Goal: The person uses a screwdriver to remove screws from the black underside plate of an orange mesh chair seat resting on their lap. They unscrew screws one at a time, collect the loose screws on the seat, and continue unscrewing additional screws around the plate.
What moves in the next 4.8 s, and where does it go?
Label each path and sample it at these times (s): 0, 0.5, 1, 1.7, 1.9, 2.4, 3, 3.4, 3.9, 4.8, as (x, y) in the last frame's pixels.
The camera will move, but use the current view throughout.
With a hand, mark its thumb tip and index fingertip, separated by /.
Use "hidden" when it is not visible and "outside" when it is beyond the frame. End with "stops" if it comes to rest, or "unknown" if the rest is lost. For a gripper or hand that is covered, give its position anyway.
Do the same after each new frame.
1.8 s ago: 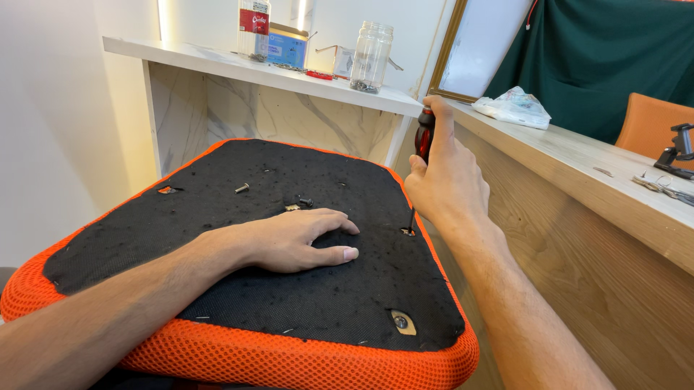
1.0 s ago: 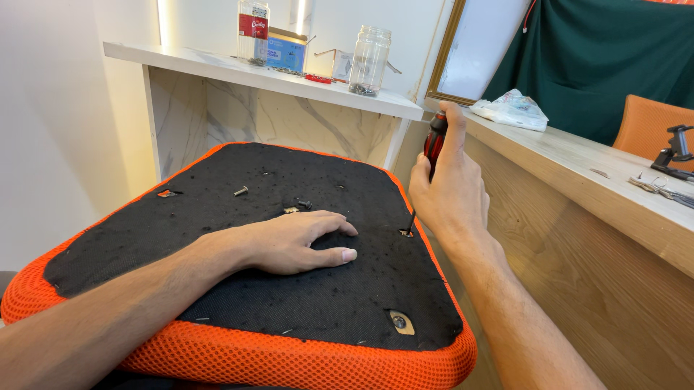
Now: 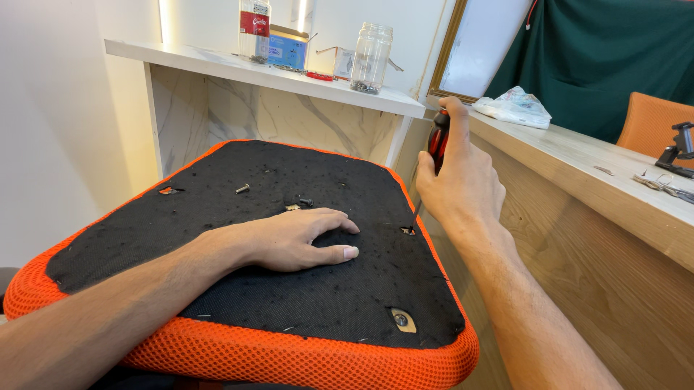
right hand: (425, 158)/(447, 103) (426, 160)/(459, 107) (428, 159)/(459, 106) (424, 162)/(452, 103) (417, 159)/(443, 106) (433, 155)/(457, 95) (428, 157)/(459, 108) (427, 159)/(455, 106) (433, 154)/(463, 101) (438, 160)/(467, 105)

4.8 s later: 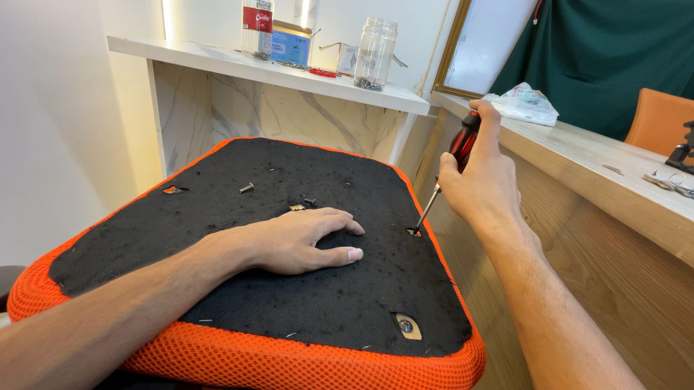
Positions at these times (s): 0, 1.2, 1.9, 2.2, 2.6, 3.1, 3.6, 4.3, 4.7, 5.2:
red and black screwdriver: (454, 165) (453, 167) (452, 166) (448, 167) (448, 168) (437, 163) (440, 162) (446, 167) stops
right hand: (446, 158)/(475, 101) (443, 163)/(476, 102) (438, 159)/(468, 94) (433, 161)/(463, 105) (434, 155)/(468, 105) (428, 155)/(451, 92) (434, 160)/(463, 98) (436, 167)/(466, 100) (429, 167)/(465, 106) (439, 164)/(472, 99)

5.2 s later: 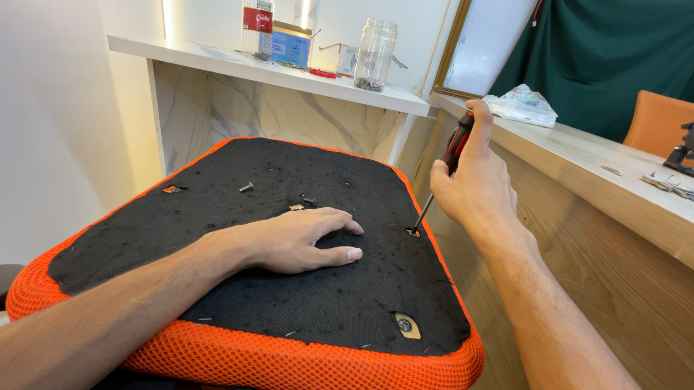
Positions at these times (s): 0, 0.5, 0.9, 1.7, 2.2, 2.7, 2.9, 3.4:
red and black screwdriver: (449, 167) (454, 167) (465, 173) (492, 230) (432, 198) (400, 210) (401, 211) (417, 207)
left hand: (354, 256)/(355, 234) (354, 256)/(355, 234) (355, 256)/(356, 233) (353, 254)/(355, 232) (344, 229)/(345, 209) (318, 216)/(319, 195) (319, 216)/(320, 203) (336, 240)/(341, 229)
right hand: (439, 163)/(473, 99) (444, 169)/(478, 103) (450, 168)/(499, 112) (496, 226)/(540, 223) (443, 187)/(492, 192) (416, 190)/(449, 186) (422, 187)/(453, 187) (437, 179)/(470, 167)

